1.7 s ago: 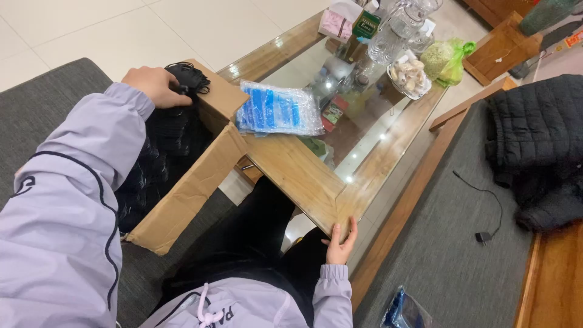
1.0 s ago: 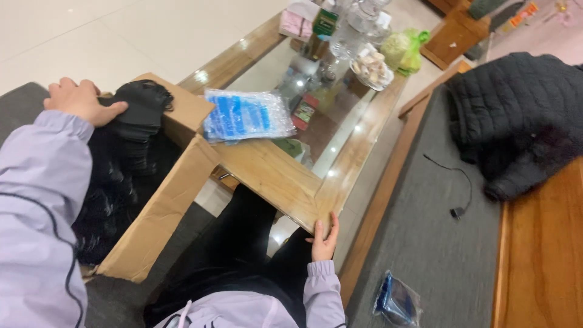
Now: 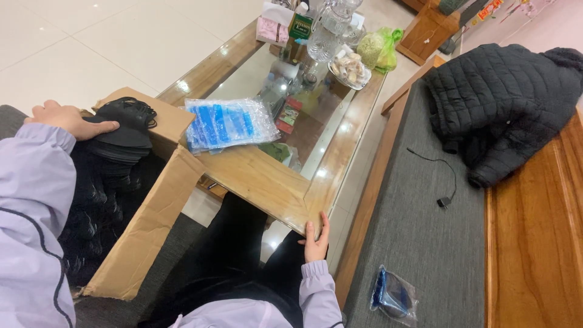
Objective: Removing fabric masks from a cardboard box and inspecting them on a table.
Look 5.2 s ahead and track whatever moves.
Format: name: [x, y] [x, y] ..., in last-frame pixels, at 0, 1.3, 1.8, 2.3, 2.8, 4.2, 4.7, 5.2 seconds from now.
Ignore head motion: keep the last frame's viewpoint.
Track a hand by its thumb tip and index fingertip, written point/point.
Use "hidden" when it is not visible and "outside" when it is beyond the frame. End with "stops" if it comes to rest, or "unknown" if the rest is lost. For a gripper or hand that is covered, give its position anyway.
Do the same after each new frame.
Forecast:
open cardboard box: [117, 196] [117, 196] [117, 196] [117, 196] [117, 196] [117, 196] [95, 197] [89, 198]
stack of black fabric masks: [123, 126] [126, 126] [85, 82] [234, 168] [302, 207] [296, 191] [302, 193] [300, 193]
left hand: [121, 123]/[76, 122] [125, 117]/[76, 111] [65, 62]/[65, 66] [244, 161]/[239, 146] [303, 214]/[296, 170] unknown
right hand: [310, 223]/[322, 212] [310, 223]/[323, 212] [309, 222]/[323, 211] [294, 214]/[309, 196] [298, 209]/[307, 201] [298, 201]/[312, 196] [302, 202]/[316, 197] [304, 203]/[320, 195]

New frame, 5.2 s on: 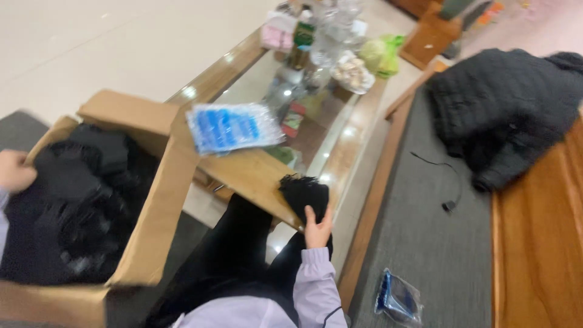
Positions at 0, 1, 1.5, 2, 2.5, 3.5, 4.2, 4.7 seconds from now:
open cardboard box: [98, 200] [88, 188] [74, 194] [69, 207] [128, 189] stops
stack of black fabric masks: [305, 196] [305, 195] [306, 195] [307, 194] [301, 192] [305, 195] [282, 202] [269, 205]
left hand: [38, 163]/[34, 169] [55, 231]/[45, 226] [88, 249]/[76, 247] [108, 242]/[105, 240] [226, 257]/[221, 236] [294, 201]/[318, 183] [289, 214]/[290, 203] [280, 216]/[277, 206]
right hand: [309, 206]/[325, 198] [308, 205]/[322, 195] [308, 206]/[323, 195] [308, 204]/[324, 195] [303, 205]/[313, 198] [307, 208]/[316, 193] [295, 209]/[301, 194] [288, 215]/[299, 198]

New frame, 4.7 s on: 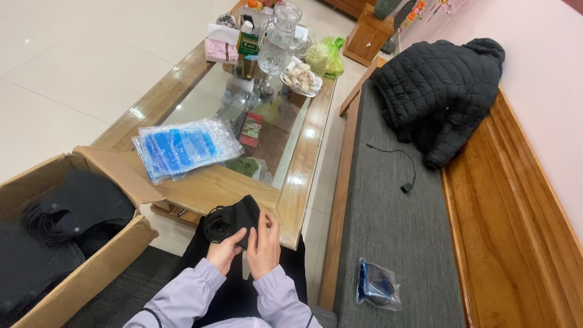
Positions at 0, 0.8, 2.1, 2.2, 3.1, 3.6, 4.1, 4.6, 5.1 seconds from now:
black fabric mask: hidden [266, 206] [272, 209] [274, 209] [279, 211] [279, 211] [279, 211] [279, 211] hidden
black fabric mask: hidden hidden hidden hidden hidden hidden hidden [237, 210] [278, 208]
left hand: [246, 231]/[242, 221] [238, 233]/[232, 232] [240, 228]/[234, 220] [239, 229]/[234, 222] [246, 230]/[240, 226] [246, 231]/[237, 226] [245, 234]/[236, 227] [242, 230]/[237, 228] [234, 227]/[232, 223]
right hand: [254, 230]/[262, 210] [272, 215]/[274, 212] [270, 225]/[275, 210] [272, 225]/[277, 210] [247, 230]/[257, 210] [245, 230]/[248, 229] [256, 228]/[256, 224] [257, 229]/[253, 224] [286, 224]/[287, 223]

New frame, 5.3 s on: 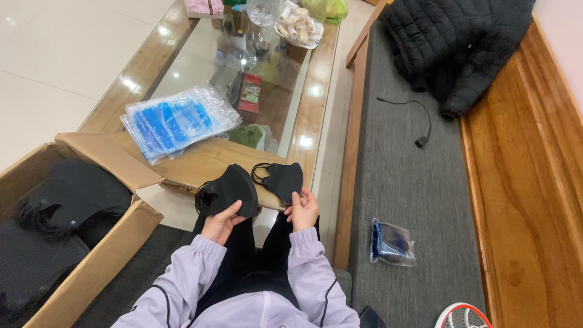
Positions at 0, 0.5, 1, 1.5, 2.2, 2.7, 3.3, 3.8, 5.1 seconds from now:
left hand: [241, 201]/[238, 199] [247, 203]/[242, 200] [249, 204]/[244, 202] [252, 207]/[243, 200] [253, 209]/[243, 199] [254, 208]/[244, 199] [242, 201]/[239, 197] [245, 201]/[240, 200] [252, 205]/[243, 200]
right hand: [295, 193]/[300, 190] [284, 196]/[291, 187] [281, 195]/[285, 185] [254, 205]/[263, 183] [254, 203]/[257, 201] [260, 201]/[261, 196] [288, 190]/[289, 189] [292, 190]/[295, 188] [255, 202]/[263, 182]

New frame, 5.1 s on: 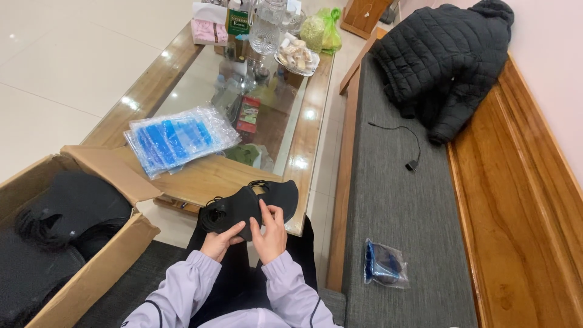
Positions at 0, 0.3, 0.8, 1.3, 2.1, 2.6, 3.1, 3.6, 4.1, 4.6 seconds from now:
black fabric mask: hidden hidden hidden hidden hidden hidden [244, 202] [279, 194] stops
left hand: [248, 222]/[240, 217] [248, 223]/[238, 215] [249, 223]/[238, 215] [249, 223]/[238, 214] [248, 221]/[237, 215] [249, 222]/[238, 214] [249, 227]/[240, 216] [235, 217]/[235, 215] [245, 219]/[239, 218] [247, 221]/[240, 214]
right hand: [252, 219]/[261, 199] [251, 221]/[259, 201] [250, 221]/[260, 207] [251, 221]/[260, 217] [254, 219]/[252, 205] [245, 222]/[249, 216] [255, 217]/[251, 215] [286, 206]/[287, 206] [285, 210]/[300, 203] [272, 212]/[277, 196]

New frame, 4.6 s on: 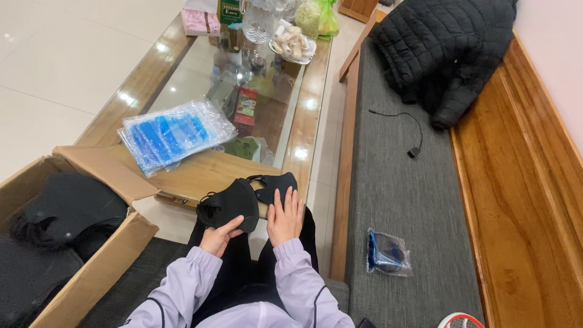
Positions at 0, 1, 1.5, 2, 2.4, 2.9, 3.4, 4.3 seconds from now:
black fabric mask: hidden hidden hidden hidden hidden [242, 197] [279, 189] [278, 190]
right hand: [271, 205]/[277, 189] [270, 205]/[275, 188] [253, 214]/[261, 192] [252, 213]/[257, 208] [245, 217]/[247, 213] [252, 215]/[248, 210] [289, 202]/[289, 201] [278, 207]/[283, 197]

